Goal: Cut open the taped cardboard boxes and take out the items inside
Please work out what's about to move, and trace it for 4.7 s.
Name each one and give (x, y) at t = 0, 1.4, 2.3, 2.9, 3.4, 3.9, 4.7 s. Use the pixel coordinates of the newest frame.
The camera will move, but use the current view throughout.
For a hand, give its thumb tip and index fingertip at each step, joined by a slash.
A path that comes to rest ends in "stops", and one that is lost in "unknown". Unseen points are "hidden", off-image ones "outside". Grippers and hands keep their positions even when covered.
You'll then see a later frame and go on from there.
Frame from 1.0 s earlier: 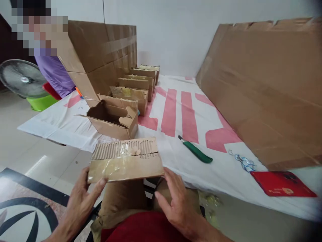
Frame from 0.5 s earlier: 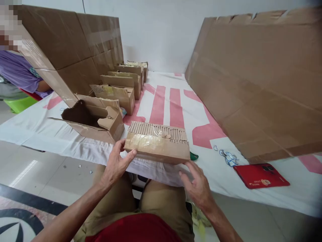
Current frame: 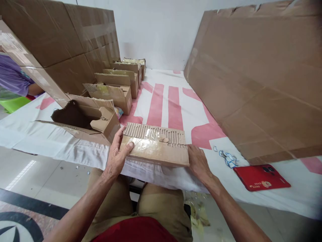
small taped cardboard box: (155, 146) (154, 146) (154, 146) (155, 147) (156, 147) (156, 149) (145, 149)
green-handled knife: hidden (166, 142) (180, 144) (191, 147) (197, 157) (201, 163) (201, 163)
left hand: (132, 141)/(125, 126) (132, 142)/(134, 127) (132, 142)/(132, 128) (131, 143)/(132, 128) (131, 143)/(132, 131) (126, 150)/(124, 147) (122, 157)/(123, 152)
right hand: (183, 153)/(180, 147) (169, 144)/(168, 145) (183, 145)/(177, 144) (194, 148)/(191, 149) (197, 158)/(195, 153) (176, 135)/(169, 140) (155, 160)/(149, 160)

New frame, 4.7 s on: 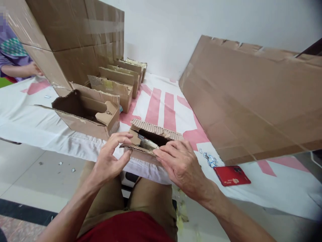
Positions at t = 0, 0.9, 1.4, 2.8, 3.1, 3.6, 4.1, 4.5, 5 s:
small taped cardboard box: (153, 143) (155, 143) (154, 142) (158, 127) stops
white Super Meal pouch: (148, 143) (148, 143) (148, 144) (213, 158) (188, 155) (174, 166) (166, 165) (153, 165) (89, 148)
left hand: (129, 149)/(132, 144) (147, 158)/(155, 162) (146, 160)/(155, 163) (148, 138)/(160, 120) (161, 171)/(148, 126) unknown
right hand: (159, 153)/(154, 153) (167, 163)/(161, 165) (158, 146)/(160, 151) (253, 156)/(249, 157) (227, 146)/(220, 151) unknown

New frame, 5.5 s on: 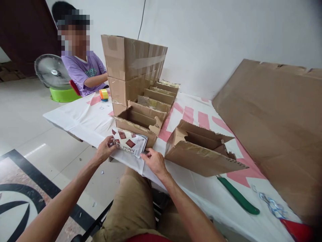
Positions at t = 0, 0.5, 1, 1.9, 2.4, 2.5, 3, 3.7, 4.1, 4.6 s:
small taped cardboard box: (201, 150) (201, 150) (201, 150) (201, 150) (201, 150) (201, 150) (201, 150) (202, 152) (188, 172) (142, 138)
white Super Meal pouch: (129, 143) (134, 144) (136, 142) (148, 128) (149, 129) (146, 128) (147, 129) (147, 129) (147, 129) hidden
open cardboard box with torn flaps: (139, 123) (139, 123) (141, 122) (150, 112) stops
left hand: (120, 145)/(117, 138) (125, 151)/(118, 138) (134, 152)/(125, 134) (147, 137)/(139, 121) (147, 137)/(138, 121) (147, 138)/(137, 121) (135, 128)/(126, 118) (181, 150)/(168, 129) (165, 162)/(150, 143) (123, 129)/(116, 124)
right hand: (141, 155)/(143, 155) (144, 157)/(146, 155) (143, 155)/(149, 149) (153, 139)/(157, 134) (149, 147)/(155, 136) (148, 157)/(151, 143) (182, 204)/(174, 200) (223, 172)/(234, 152) (204, 196)/(220, 175) (151, 153)/(164, 135)

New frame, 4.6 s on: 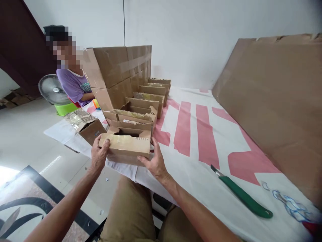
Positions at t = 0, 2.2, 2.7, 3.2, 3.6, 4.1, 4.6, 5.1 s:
small taped cardboard box: (128, 144) (136, 124) (134, 123) stops
green-handled knife: (241, 194) (241, 194) (241, 194) (241, 194) (241, 194) (241, 194) (227, 184) (194, 161)
small taped cardboard box: (86, 125) (86, 125) (86, 125) (83, 125) (85, 131) (162, 161) (176, 163) (169, 162)
left hand: (106, 138)/(102, 133) (133, 129)/(119, 122) (85, 135)/(69, 124) (72, 115)/(69, 115) (79, 135)/(75, 131) (138, 162)/(134, 149) (151, 158)/(153, 150) (149, 161)/(154, 149)
right hand: (138, 157)/(151, 137) (147, 135)/(151, 127) unknown

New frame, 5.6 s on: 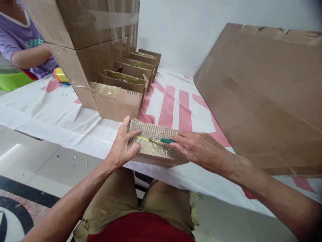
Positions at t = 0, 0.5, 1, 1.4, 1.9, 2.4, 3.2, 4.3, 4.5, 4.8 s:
green-handled knife: (167, 141) (189, 140) (206, 140) (211, 161) stops
small taped cardboard box: (156, 143) (156, 144) (156, 145) (156, 145) (158, 147) (155, 146) (155, 150) (155, 146) stops
yellow snack box: hidden hidden hidden hidden hidden hidden hidden (157, 148) (155, 146) (156, 140)

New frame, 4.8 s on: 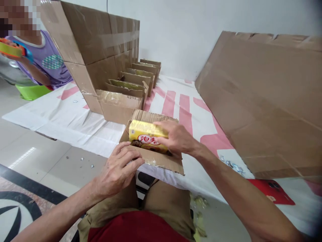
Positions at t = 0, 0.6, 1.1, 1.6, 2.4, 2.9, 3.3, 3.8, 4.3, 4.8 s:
small taped cardboard box: (152, 143) (152, 141) (163, 125) (167, 117) stops
yellow snack box: (148, 136) (241, 122) (215, 130) (222, 143) (147, 92) (108, 122) (114, 121) (118, 116) (123, 110) (122, 109)
left hand: (135, 163)/(145, 163) (128, 157)/(115, 135) (149, 138)/(142, 131) (151, 145)/(147, 133) (119, 116)/(106, 97) (102, 125)/(101, 124) (107, 126)/(105, 120) (112, 120)/(109, 114) (117, 113)/(115, 108) (128, 125)/(126, 116)
right hand: (156, 137)/(152, 126) (249, 132)/(269, 121) (218, 137)/(231, 130) (228, 148)/(236, 133) (165, 117)/(174, 93) (122, 128)/(124, 118) (127, 132)/(129, 127) (130, 127)/(130, 123) (133, 119)/(134, 116) (162, 146)/(159, 147)

